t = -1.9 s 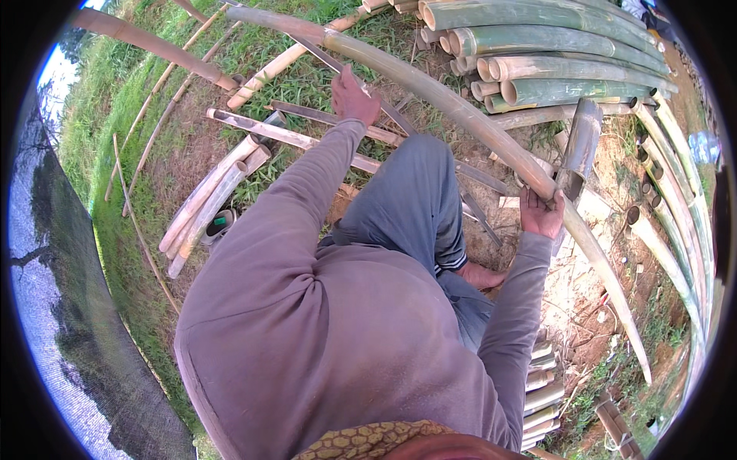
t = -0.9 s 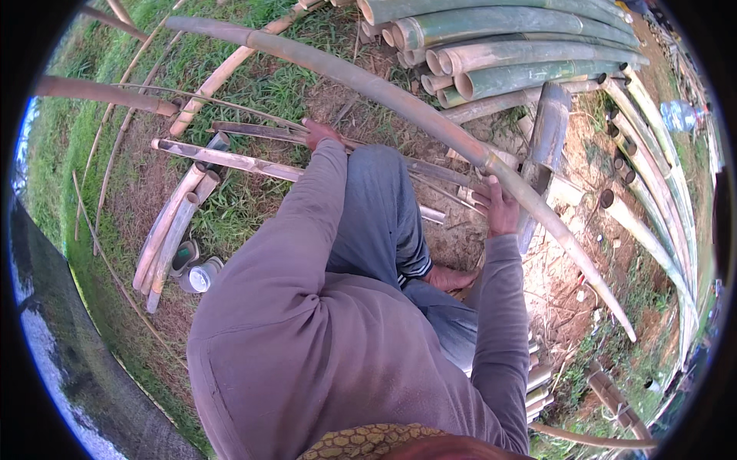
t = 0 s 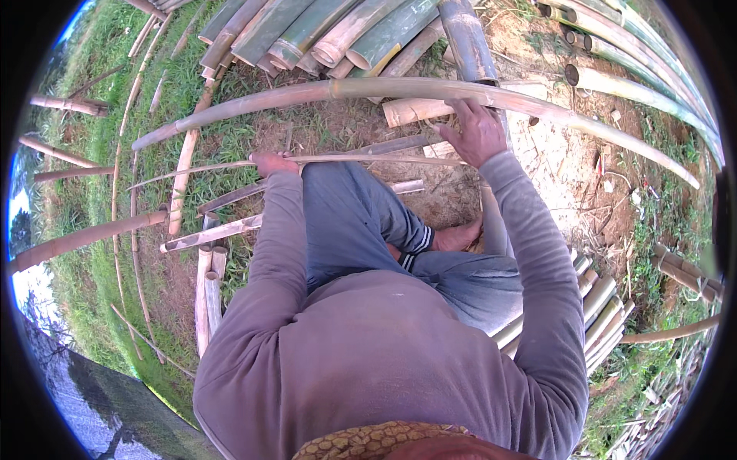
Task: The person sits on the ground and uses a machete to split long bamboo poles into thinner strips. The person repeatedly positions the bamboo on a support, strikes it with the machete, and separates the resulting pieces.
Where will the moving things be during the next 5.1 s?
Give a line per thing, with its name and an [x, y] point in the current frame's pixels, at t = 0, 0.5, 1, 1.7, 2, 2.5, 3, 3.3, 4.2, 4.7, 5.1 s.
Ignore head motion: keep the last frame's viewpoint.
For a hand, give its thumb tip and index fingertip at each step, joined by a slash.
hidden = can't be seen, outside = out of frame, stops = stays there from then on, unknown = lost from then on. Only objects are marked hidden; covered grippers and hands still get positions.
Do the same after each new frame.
long bamboo pole: [409, 87] [479, 94] stops
thin bamboo strip: [294, 159] [233, 182] [271, 179] [275, 171] [276, 174] [354, 138] [407, 90] [431, 92] [437, 100] [427, 96] [425, 95]
hand saw with orange handle: hidden hidden hidden hidden hidden [510, 210] [510, 210] [510, 210] [510, 210] [529, 210] [534, 213]
left hand: [248, 157]/[266, 150] [287, 144]/[304, 137] [342, 154]/[351, 157] [353, 151]/[362, 149] [352, 154]/[360, 149] [362, 146]/[370, 147] [424, 100]/[433, 82] [424, 96]/[433, 81] stops
right hand: [444, 129]/[455, 104] [484, 192]/[491, 175] [531, 182]/[537, 160] [537, 180]/[545, 160] [535, 177]/[542, 157] [529, 135]/[537, 117] [509, 96]/[513, 81] [522, 168]/[530, 155] [508, 276]/[510, 267] [521, 264]/[530, 258] [538, 268]/[553, 261]

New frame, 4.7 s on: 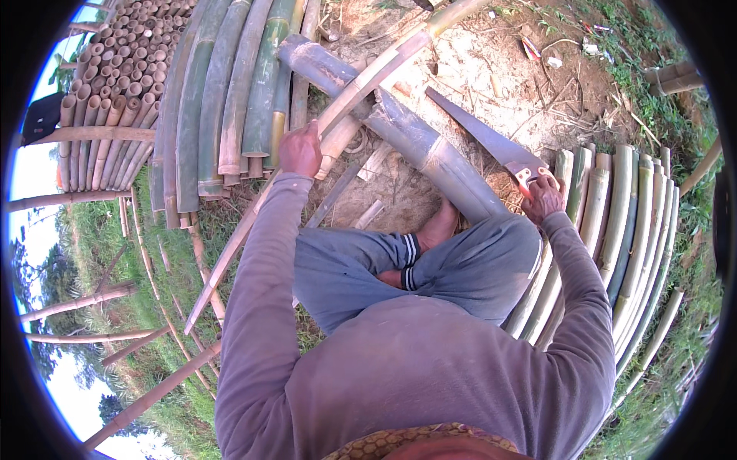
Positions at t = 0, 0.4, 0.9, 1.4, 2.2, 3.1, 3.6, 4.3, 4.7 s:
long bamboo pole: [349, 103] [349, 103] [349, 103] [349, 103] [349, 103] [349, 103] [335, 119] [318, 132] [317, 133]
thin bamboo strip: [294, 155] [296, 154] [297, 156] [296, 158] [299, 154] [295, 199] stops
hand saw with orange handle: [501, 147] [499, 150] [487, 135] [474, 132] [473, 130] [559, 158] [554, 123] [423, 110] [427, 110]
left hand: [318, 138]/[316, 124] [317, 137]/[314, 123] [317, 137]/[315, 123] [316, 138]/[314, 123] [317, 139]/[314, 124] [343, 155]/[324, 130] [320, 151]/[309, 134] [368, 79]/[344, 76] [375, 74]/[341, 75]
right hand: [526, 203]/[532, 191] [535, 200]/[547, 182] [526, 188]/[535, 170] [510, 185]/[511, 160] [510, 183]/[510, 159] [562, 219]/[574, 206] [546, 217]/[577, 184] [463, 171]/[470, 138] [464, 166]/[477, 133]

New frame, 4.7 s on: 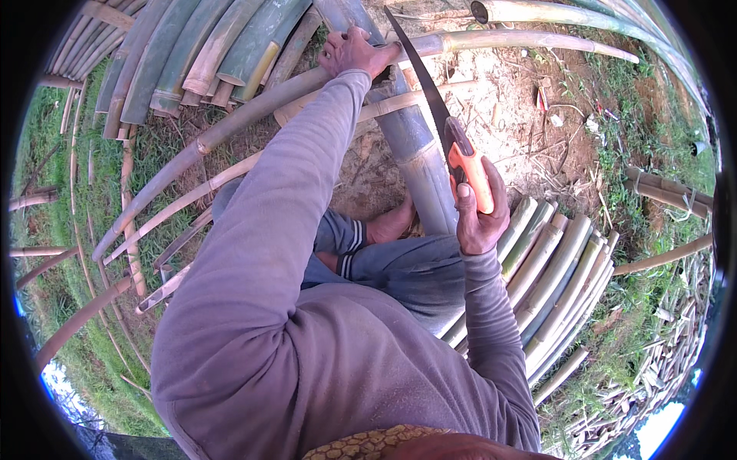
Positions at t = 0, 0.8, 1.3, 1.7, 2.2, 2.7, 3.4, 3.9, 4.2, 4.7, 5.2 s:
long bamboo pole: [309, 82] [308, 83] [309, 83] [298, 80] stops
hand saw with orange handle: [439, 110] [439, 108] [447, 131] [422, 64] [436, 101] [419, 61] [428, 91] [429, 93] [436, 113] [426, 93] [424, 79]
left hand: [399, 50]/[362, 35] [398, 52]/[361, 36] [401, 51]/[363, 35] [343, 73]/[327, 41] [311, 95]/[303, 75] [311, 93]/[308, 69] [309, 96]/[306, 75] [317, 97]/[311, 72] [316, 92]/[307, 77] [312, 91]/[307, 74] [313, 92]/[313, 71]
right hand: [462, 184]/[485, 159] [468, 172]/[481, 152] [471, 190]/[485, 170] [450, 124]/[461, 112] [465, 167]/[478, 148] [450, 113]/[461, 98] [452, 148]/[467, 130] [455, 160]/[469, 141] [467, 184]/[477, 163] [455, 155]/[470, 137] [454, 134]/[467, 117]

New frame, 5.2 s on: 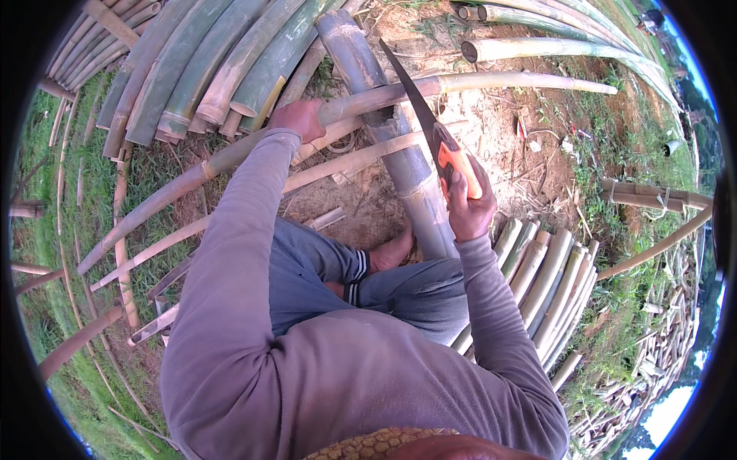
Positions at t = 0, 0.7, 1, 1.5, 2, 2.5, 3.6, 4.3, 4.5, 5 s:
long bamboo pole: [302, 120] [331, 115] [328, 112] [323, 115] [312, 115] [311, 120] [310, 112] stops
hand saw with orange handle: [428, 121] [424, 107] [417, 96] [416, 93] [421, 100] [435, 153] [420, 101] [421, 113] [421, 105] [443, 151]
right hand: [456, 170]/[465, 154] [431, 166]/[448, 145] [433, 145]/[448, 131] [432, 133]/[446, 137] [439, 153]/[445, 154] [453, 215]/[458, 212] [440, 150]/[447, 149] [435, 161]/[443, 161] [435, 147]/[444, 149] [466, 215]/[469, 214]

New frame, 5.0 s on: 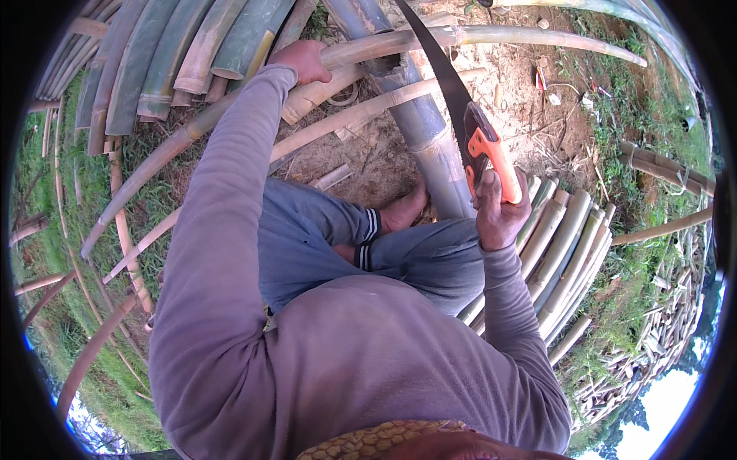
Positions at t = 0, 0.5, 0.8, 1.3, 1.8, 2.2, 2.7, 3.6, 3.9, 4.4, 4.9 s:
long bamboo pole: [305, 63] [307, 62] [301, 65] [306, 65] [305, 65] [303, 64] [256, 90] [242, 171] [235, 203] [288, 144] [415, 44]
hand saw with orange handle: [458, 100] [440, 65] [459, 110] [449, 88] [455, 111] [433, 54] [458, 44] [509, 169] stops
left hand: [324, 77]/[321, 56] [324, 74]/[322, 56] [318, 77]/[317, 57] [320, 78]/[323, 66] [320, 73]/[317, 56] [323, 68]/[320, 49] [321, 75]/[320, 51] [393, 180]/[389, 135] [170, 226]/[164, 236] [219, 166]/[214, 156] [403, 15]/outside
right hand: [487, 175]/[490, 172] [465, 110]/[470, 112] [482, 171]/[487, 164] [469, 142]/[476, 137] [480, 184]/[484, 179] [457, 107]/[465, 106] [480, 96]/[487, 93] [448, 170]/[451, 134] [487, 220]/[501, 195] [542, 272]/[561, 260] [484, 302]/[490, 287]

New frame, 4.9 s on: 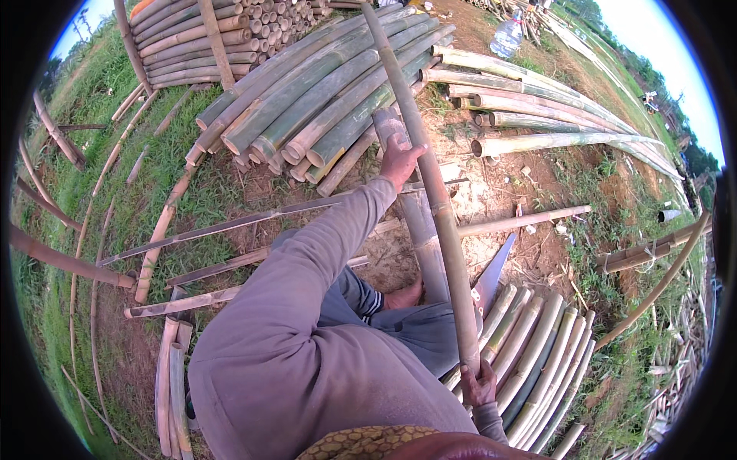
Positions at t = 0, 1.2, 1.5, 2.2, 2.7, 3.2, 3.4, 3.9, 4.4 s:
long bamboo pole: [432, 178] [346, 88] stops
thin bamboo strip: [288, 209] [288, 209] [288, 209] [281, 194] [270, 211] [255, 206] stops
short bamboo pole section: [524, 220] [524, 220] [524, 220] [527, 223] [510, 208] [459, 229] [452, 239] [442, 242] [432, 241]
left hand: [428, 151]/[401, 138] [284, 148]/[273, 132] [333, 190]/[321, 167] [323, 190]/[325, 178] [368, 222]/[362, 197] [346, 247]/[337, 232] [341, 261]/[330, 247] [348, 262]/[338, 248] [348, 254]/[339, 235]
right hand: [464, 366]/[470, 362] [412, 305]/[421, 294] [449, 310]/[463, 301] [436, 232]/[438, 229] [432, 209]/[433, 202] [386, 303]/[390, 288] [416, 368]/[417, 360] [414, 374]/[409, 368] [413, 389]/[406, 384]

